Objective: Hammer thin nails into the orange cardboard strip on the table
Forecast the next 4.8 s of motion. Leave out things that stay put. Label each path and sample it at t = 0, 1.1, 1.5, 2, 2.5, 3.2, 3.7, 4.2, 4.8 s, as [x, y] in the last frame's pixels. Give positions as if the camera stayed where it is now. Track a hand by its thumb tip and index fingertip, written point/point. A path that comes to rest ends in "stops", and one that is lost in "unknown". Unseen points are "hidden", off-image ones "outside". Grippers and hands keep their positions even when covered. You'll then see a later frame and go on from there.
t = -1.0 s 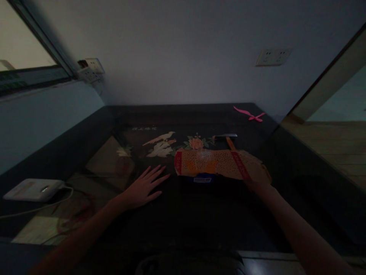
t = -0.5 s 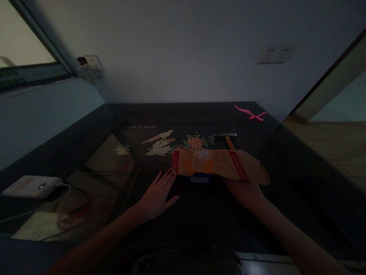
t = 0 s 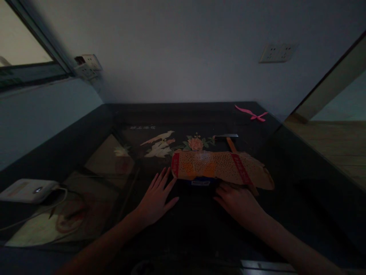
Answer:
wooden-handled hammer: [237, 156] [237, 156] [237, 156] [237, 156] [237, 156] [237, 156] [237, 156] [242, 156] [273, 140]
thin metal nail: hidden [169, 192] [170, 205] [167, 197] [165, 179] [179, 155] [187, 153] stops
left hand: [176, 197]/[177, 178] [168, 210]/[167, 208] [169, 203]/[168, 205] [166, 194]/[172, 198] [164, 183]/[164, 179] [179, 155]/[180, 155] [187, 154]/[189, 153] [185, 155]/[187, 154] [186, 157]/[188, 156]
right hand: [218, 197]/[216, 198] [211, 192]/[206, 189] [211, 193]/[205, 188] [212, 193]/[206, 190] [215, 195]/[209, 192] [246, 175]/[244, 163] unknown

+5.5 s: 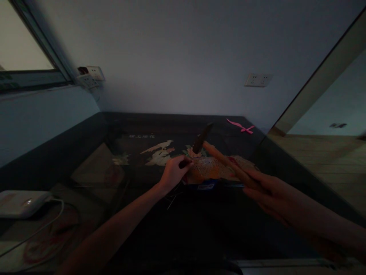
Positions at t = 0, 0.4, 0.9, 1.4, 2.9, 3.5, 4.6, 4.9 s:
wooden-handled hammer: [239, 171] [236, 172] [234, 172] [231, 174] [236, 180] [254, 188] stops
left hand: [191, 164]/[192, 164] [191, 164]/[192, 164] [191, 164]/[191, 156] [191, 164]/[191, 156] [191, 164]/[191, 156] [176, 155]/[176, 149] [160, 170]/[159, 171] [163, 164]/[159, 164]
right hand: [237, 191]/[229, 179] [238, 192]/[228, 184] [238, 190]/[227, 181] [236, 192]/[226, 185] [236, 197]/[227, 187] [248, 199]/[241, 189] [247, 201]/[240, 191] [246, 202]/[238, 192]

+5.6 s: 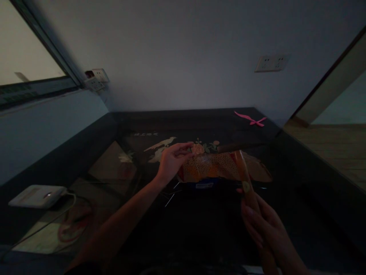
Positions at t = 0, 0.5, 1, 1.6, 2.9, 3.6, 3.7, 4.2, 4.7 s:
wooden-handled hammer: [248, 190] [246, 190] [246, 188] [232, 177] [230, 181] [228, 181] [229, 180] [242, 187] [254, 193]
thin metal nail: [190, 152] [192, 158] [192, 159] [193, 161] stops
left hand: [193, 154]/[192, 146] [192, 158]/[193, 157] [192, 160]/[193, 158] [192, 162]/[192, 160] [192, 163]/[194, 160] [193, 163]/[192, 154] [192, 163]/[193, 154] [195, 165]/[196, 153] [165, 156]/[166, 150]
right hand: [243, 203]/[237, 191] [241, 204]/[235, 191] [240, 202]/[235, 188] [237, 200]/[228, 186] [236, 201]/[225, 189] [235, 201]/[225, 191] [235, 200]/[224, 191] [238, 202]/[234, 187] [248, 205]/[243, 193]

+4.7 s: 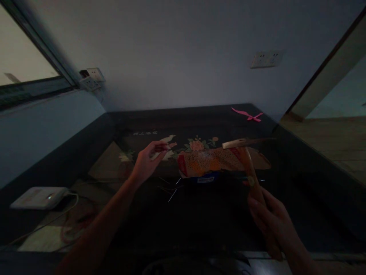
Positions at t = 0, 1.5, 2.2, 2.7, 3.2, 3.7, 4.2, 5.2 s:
wooden-handled hammer: [254, 184] [257, 185] [253, 184] [254, 180] [235, 170] [233, 173] [236, 172] [231, 174]
thin metal nail: hidden [169, 150] [198, 151] [198, 154] [198, 155] [198, 158] [198, 156] [197, 159]
left hand: [166, 153]/[167, 147] [166, 150]/[164, 149] [196, 153]/[198, 151] [197, 157]/[198, 153] [197, 158]/[197, 150] stops
right hand: [248, 196]/[243, 185] [251, 199]/[246, 188] [248, 199]/[242, 187] [248, 194]/[243, 181] [240, 193]/[233, 178] [237, 194]/[229, 180] [240, 194]/[228, 178] [240, 193]/[227, 181]

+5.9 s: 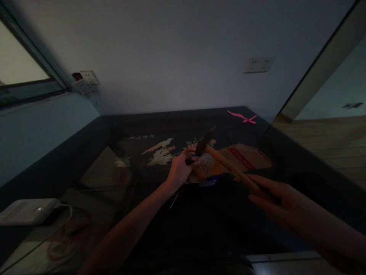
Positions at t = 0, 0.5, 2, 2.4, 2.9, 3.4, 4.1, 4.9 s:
wooden-handled hammer: [239, 175] [236, 180] [260, 185] [261, 189] [266, 193] [257, 192] [259, 194] [254, 190]
thin metal nail: hidden hidden hidden hidden [177, 178] [154, 160] [202, 155] [203, 156]
left hand: [198, 163]/[197, 152] [197, 163]/[197, 153] [198, 160]/[199, 148] [166, 181]/[168, 181] [174, 181]/[177, 183] [152, 164]/[155, 162] [201, 156]/[203, 155] [200, 158]/[202, 158]
right hand: [243, 197]/[230, 182] [243, 198]/[231, 183] [260, 204]/[252, 189] [262, 210]/[254, 194] [266, 216]/[258, 200] [258, 212]/[250, 198] [259, 216]/[252, 201] [254, 213]/[246, 198]

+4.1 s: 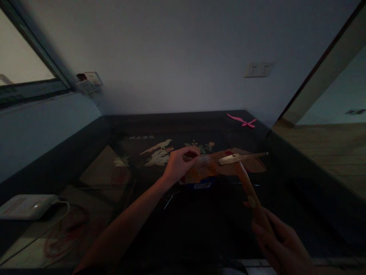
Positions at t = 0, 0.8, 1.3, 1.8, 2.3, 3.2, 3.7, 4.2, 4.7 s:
wooden-handled hammer: [252, 198] [246, 194] [248, 179] [240, 177] [237, 180] [238, 187] [249, 195] stops
thin metal nail: hidden hidden hidden hidden hidden hidden [161, 196] [161, 196] [158, 185]
left hand: [197, 159]/[198, 158] [195, 161]/[198, 160] [196, 163]/[198, 161] [195, 164]/[197, 162] [195, 165]/[197, 162] [195, 165]/[198, 157] [166, 166]/[168, 161] [155, 192]/[156, 193] [153, 186]/[154, 187]
right hand: [250, 220]/[245, 205] [245, 217]/[239, 201] [249, 201]/[241, 182] [240, 197]/[231, 181] [239, 201]/[229, 183] [243, 207]/[233, 191] [248, 216]/[242, 200] [246, 217]/[242, 203] [248, 218]/[242, 205]

